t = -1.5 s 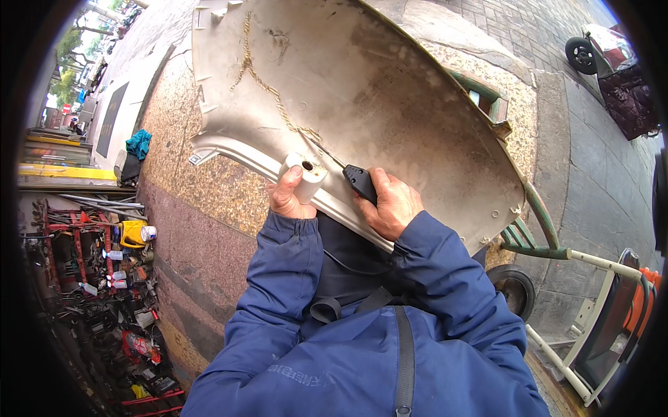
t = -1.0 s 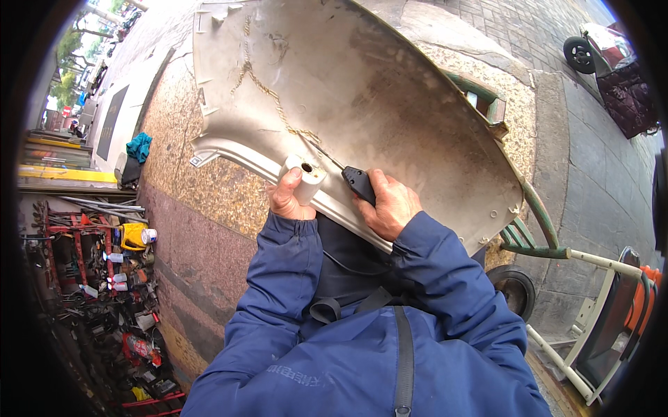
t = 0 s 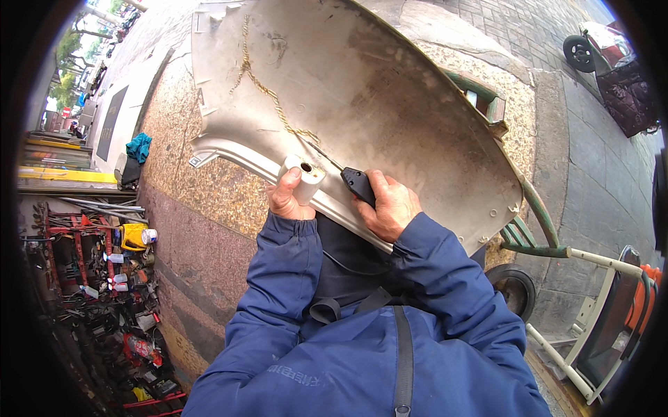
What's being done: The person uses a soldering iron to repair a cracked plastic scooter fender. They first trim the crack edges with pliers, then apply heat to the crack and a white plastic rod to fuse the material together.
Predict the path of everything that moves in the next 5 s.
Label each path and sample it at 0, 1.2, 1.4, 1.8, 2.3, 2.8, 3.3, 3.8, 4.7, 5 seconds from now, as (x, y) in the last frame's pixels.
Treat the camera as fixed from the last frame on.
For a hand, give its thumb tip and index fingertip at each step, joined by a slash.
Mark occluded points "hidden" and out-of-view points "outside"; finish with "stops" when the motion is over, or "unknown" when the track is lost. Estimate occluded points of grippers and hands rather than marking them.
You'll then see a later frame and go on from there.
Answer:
cracked black plastic scooter fender: (364, 111) (363, 111) (364, 111) (364, 110) (364, 111) (364, 111) (364, 112) (356, 107) (352, 100) (351, 101)
black soldering iron with red switch: (353, 179) (354, 178) (354, 178) (354, 178) (353, 179) (357, 180) (360, 183) (364, 183) (341, 152) (341, 152)
right hand: (359, 201)/(368, 179) (359, 200)/(368, 179) (358, 200)/(369, 180) (358, 200)/(368, 180) (358, 200)/(369, 180) (360, 201)/(370, 181) (364, 204)/(373, 182) (366, 205)/(377, 186) (346, 176)/(357, 156) (346, 174)/(358, 156)

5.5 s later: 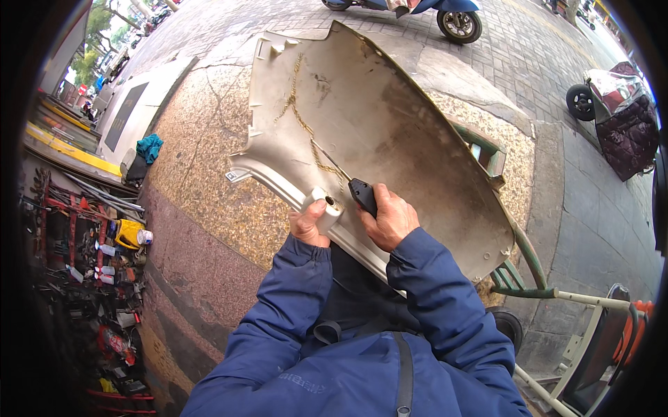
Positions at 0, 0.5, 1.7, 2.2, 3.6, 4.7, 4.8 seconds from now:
cracked black plastic scooter fender: (374, 147) (373, 146) hidden (375, 149) (564, 122) (474, 202) (470, 203)
black soldering iron with red switch: (359, 190) (359, 190) (359, 188) (379, 191) (498, 266) (499, 299) (497, 298)
right hand: (361, 210)/(373, 196) (361, 210)/(373, 196) (361, 209)/(373, 194) (374, 215)/(388, 196) (487, 267)/(486, 262) (470, 301)/(489, 292) (467, 300)/(485, 294)

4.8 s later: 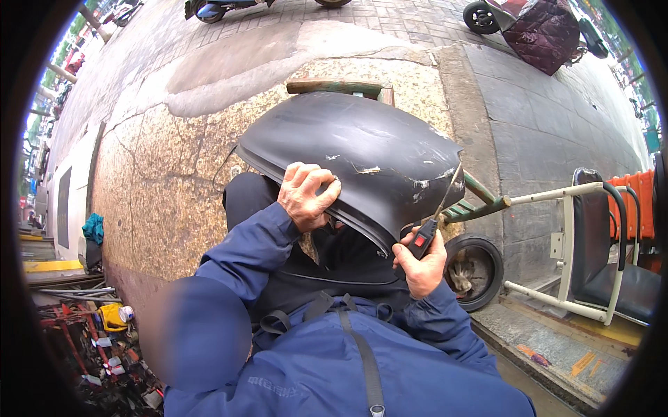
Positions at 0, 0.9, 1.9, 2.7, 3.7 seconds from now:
cracked black plastic scooter fender: (353, 150) (349, 156) (353, 159) (366, 159) (366, 159)
black soldering iron with red switch: (427, 232) (421, 236) (412, 230) stops
left hand: (327, 207)/(339, 185) (331, 224)/(332, 203) (341, 232)/(338, 211) (337, 235)/(332, 212) (323, 205)/(333, 209)
right hand: (394, 246)/(412, 233) (392, 249)/(408, 238) (385, 244)/(399, 236) stops

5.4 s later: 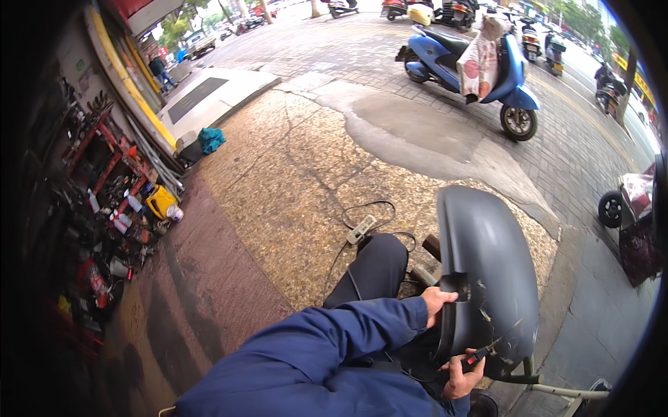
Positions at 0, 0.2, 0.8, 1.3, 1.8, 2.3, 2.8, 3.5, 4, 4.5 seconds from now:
black soldering iron with red switch: (478, 355) (468, 352) (494, 325) (521, 303) (488, 330) (468, 333) (472, 330) (484, 316) (486, 311) (484, 321)
left hand: (456, 295)/(461, 297) (450, 305)/(457, 295) (441, 283)/(443, 283) (403, 332)/(405, 324) (437, 345)/(438, 339) (445, 281)/(441, 273) (446, 288)/(449, 287) (441, 288)/(443, 281) (437, 284)/(439, 273) (437, 282)/(442, 272)
right hand: (456, 356)/(469, 348) (449, 354)/(463, 346) (470, 330)/(486, 321) (498, 311)/(509, 308) (473, 342)/(491, 327) (456, 345)/(478, 329) (461, 343)/(483, 325) (477, 333)/(492, 308) (480, 329)/(494, 303) (475, 340)/(494, 313)

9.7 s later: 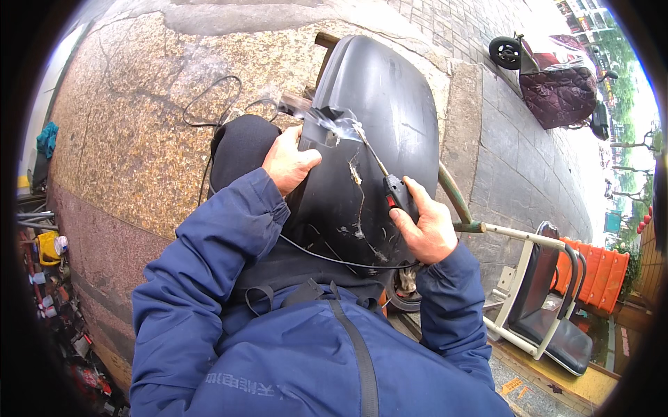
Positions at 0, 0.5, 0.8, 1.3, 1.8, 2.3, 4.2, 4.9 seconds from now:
cracked black plastic scooter fender: (372, 141) (372, 140) (373, 140) (373, 141) (371, 148) (390, 121) stops
black soldering iron with red switch: (395, 189) (395, 192) (398, 189) (397, 187) (382, 200) (371, 185) (370, 165) (372, 149)
left hand: (316, 156)/(320, 137) (318, 156)/(324, 139) (314, 155)/(319, 136) (318, 155)/(324, 137) (309, 164)/(309, 134) (375, 211)/(379, 195) (375, 167)/(365, 159) (385, 162)/(372, 153)
right hand: (394, 213)/(406, 179) (395, 216)/(405, 183) (397, 213)/(408, 180) (397, 211)/(408, 177) (371, 225)/(385, 202) (360, 210)/(374, 189) (365, 273)/(371, 278) (376, 261)/(381, 262)

